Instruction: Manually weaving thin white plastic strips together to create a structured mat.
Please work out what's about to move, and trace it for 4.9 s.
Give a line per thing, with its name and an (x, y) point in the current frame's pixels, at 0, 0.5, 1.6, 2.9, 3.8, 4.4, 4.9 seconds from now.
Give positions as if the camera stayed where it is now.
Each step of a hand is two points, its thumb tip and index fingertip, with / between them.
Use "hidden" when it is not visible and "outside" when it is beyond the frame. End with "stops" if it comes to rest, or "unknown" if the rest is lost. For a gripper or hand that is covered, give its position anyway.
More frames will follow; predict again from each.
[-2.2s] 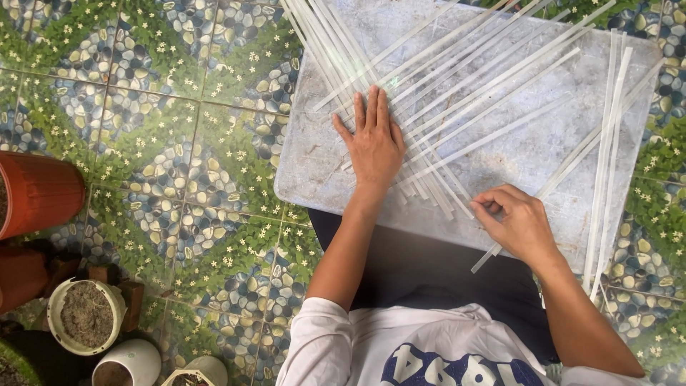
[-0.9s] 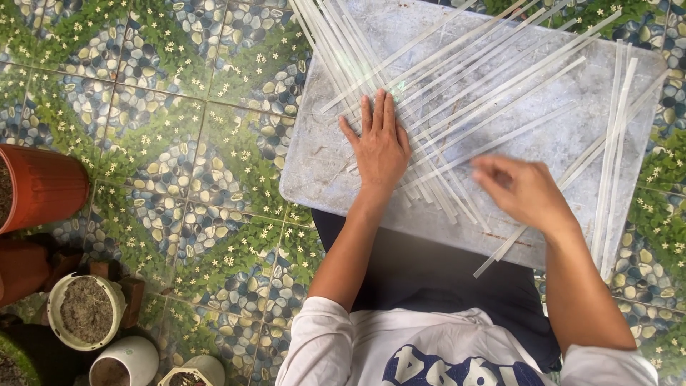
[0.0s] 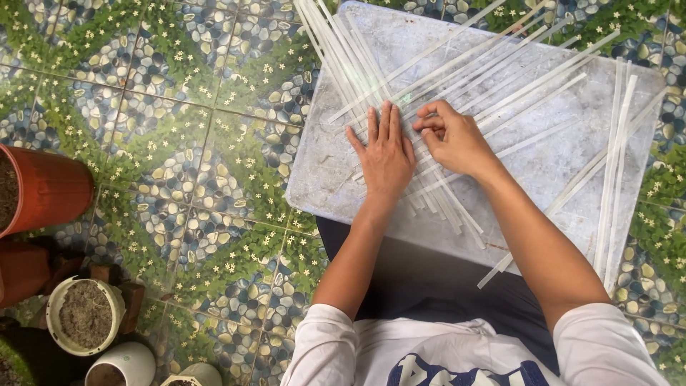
woven mat of white plastic strips: (413, 129) (413, 129) (413, 129) (397, 133) stops
thin white plastic strip: (413, 129) (407, 128) (405, 127) hidden (398, 133) stops
left hand: (404, 138)/(394, 106) (405, 137)/(394, 106) (405, 133)/(392, 105) (387, 128)/(365, 96) (361, 118)/(338, 91) stops
right hand: (426, 135)/(421, 119) (409, 92)/(402, 81) (396, 99)/(377, 85) (415, 125)/(411, 96) (452, 186)/(438, 172) (446, 182)/(441, 176) (444, 183)/(443, 176)

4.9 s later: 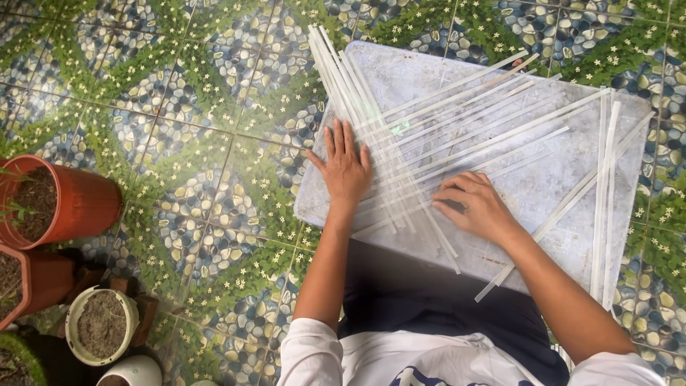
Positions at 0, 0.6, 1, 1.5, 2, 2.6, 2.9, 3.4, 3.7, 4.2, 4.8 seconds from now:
left hand: (365, 147)/(346, 123) (428, 250)/(415, 212) (440, 269)/(427, 233) (426, 254)/(416, 223) (430, 259)/(418, 227) (425, 252)/(415, 221) (400, 230)/(391, 203) (354, 136)/(332, 114) (360, 142)/(344, 118) (358, 144)/(342, 118) (357, 143)/(335, 118)
right hand: (437, 205)/(436, 199) (426, 204)/(421, 197) (409, 213)/(406, 207) (414, 218)/(410, 209) (410, 216)/(412, 213) (410, 207)/(409, 205) (398, 174)/(391, 156) (367, 141)/(365, 117) (366, 140)/(369, 112) (365, 141)/(363, 114) (365, 141)/(377, 107)

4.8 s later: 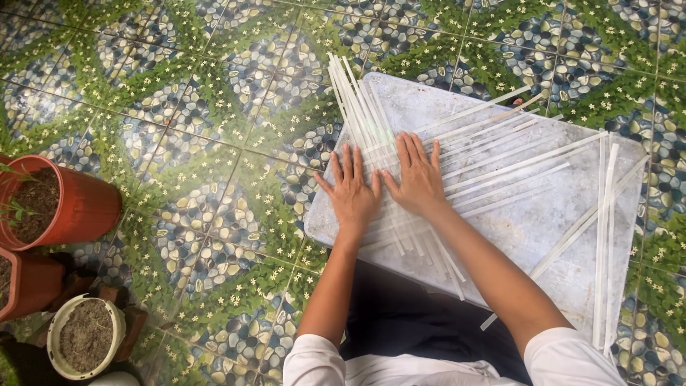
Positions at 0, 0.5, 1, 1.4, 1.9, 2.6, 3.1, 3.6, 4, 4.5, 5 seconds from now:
thin white plastic strip: (573, 231) (573, 231) (573, 231) (573, 231) (573, 231) (573, 231) (573, 231) (573, 231) (573, 231) (573, 231) (590, 226)
thin white plastic strip: (558, 248) (558, 248) (558, 248) (558, 248) (558, 248) (558, 248) (558, 248) (558, 248) (558, 248) (558, 248) (579, 236)
right hand: (384, 171)/(397, 141) (392, 175)/(402, 147) (394, 179)/(404, 151) (395, 178)/(405, 150) (398, 185)/(409, 158) (401, 186)/(409, 158) (405, 184)/(407, 163) (412, 189)/(412, 165) (517, 261)/(504, 238) (511, 321)/(501, 304) (512, 308)/(506, 295)

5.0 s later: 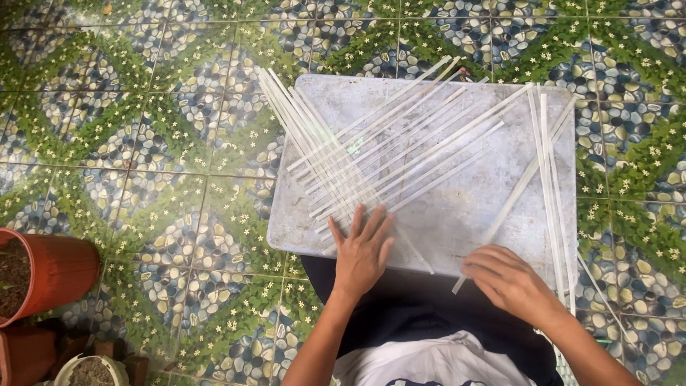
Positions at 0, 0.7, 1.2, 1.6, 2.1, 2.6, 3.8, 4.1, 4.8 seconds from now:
thin white plastic strip: (520, 188) (501, 190) (490, 194) (484, 194) (441, 177) (422, 159) (478, 260) (472, 260) (464, 256)
left hand: (392, 240)/(390, 215) (392, 236)/(394, 216) (394, 238)/(392, 214) (391, 239)/(390, 217) (391, 237)/(389, 217) (389, 240)/(387, 215) (362, 186)/(349, 165) stops
right hand: (474, 281)/(465, 270) (446, 257)/(432, 253) (470, 289)/(465, 267) (447, 233)/(440, 219) (433, 201)/(434, 194) (428, 172)/(420, 149) (462, 248)/(454, 235) (454, 246)/(445, 230) (439, 230)/(434, 219)

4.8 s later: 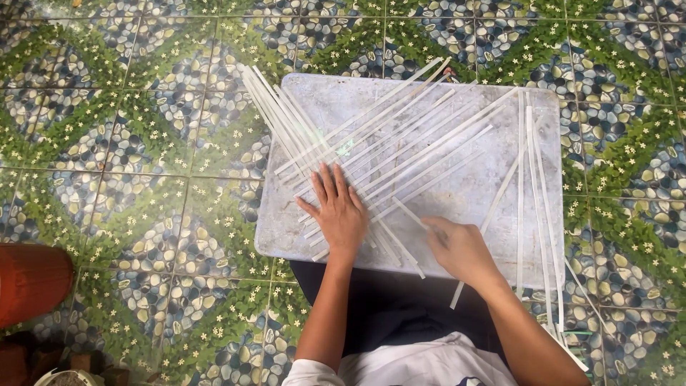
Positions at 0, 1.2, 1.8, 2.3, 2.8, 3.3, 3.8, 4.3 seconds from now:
thin white plastic strip: (458, 257) (448, 256) (439, 255) (445, 268) (451, 270) stops
right hand: (433, 232)/(426, 220) (418, 227)/(410, 216) (407, 225)/(402, 215) (408, 228)/(405, 216) (392, 183)/(388, 179) (386, 179)/(385, 176) (382, 174)/(385, 173) (385, 186)/(383, 180)

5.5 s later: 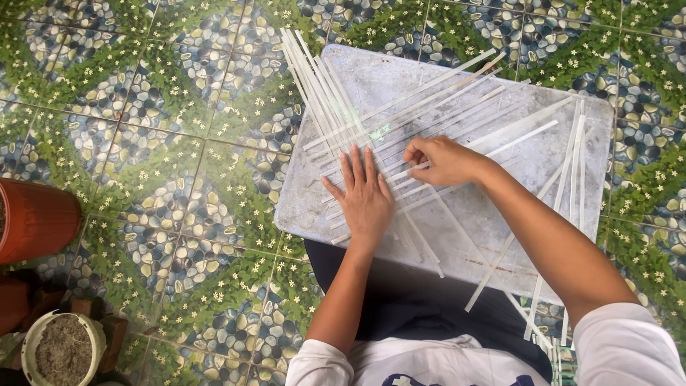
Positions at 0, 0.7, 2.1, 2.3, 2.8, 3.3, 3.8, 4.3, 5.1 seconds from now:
thin white plastic strip: (479, 254) (460, 252) stops
right hand: (415, 175)/(413, 162) (404, 157)/(399, 156) (405, 149)/(409, 146) (406, 149)/(406, 142) (408, 149)/(409, 146) (406, 152)/(410, 146) (421, 147)/(420, 141) (451, 137)/(452, 132) (400, 154)/(408, 142)

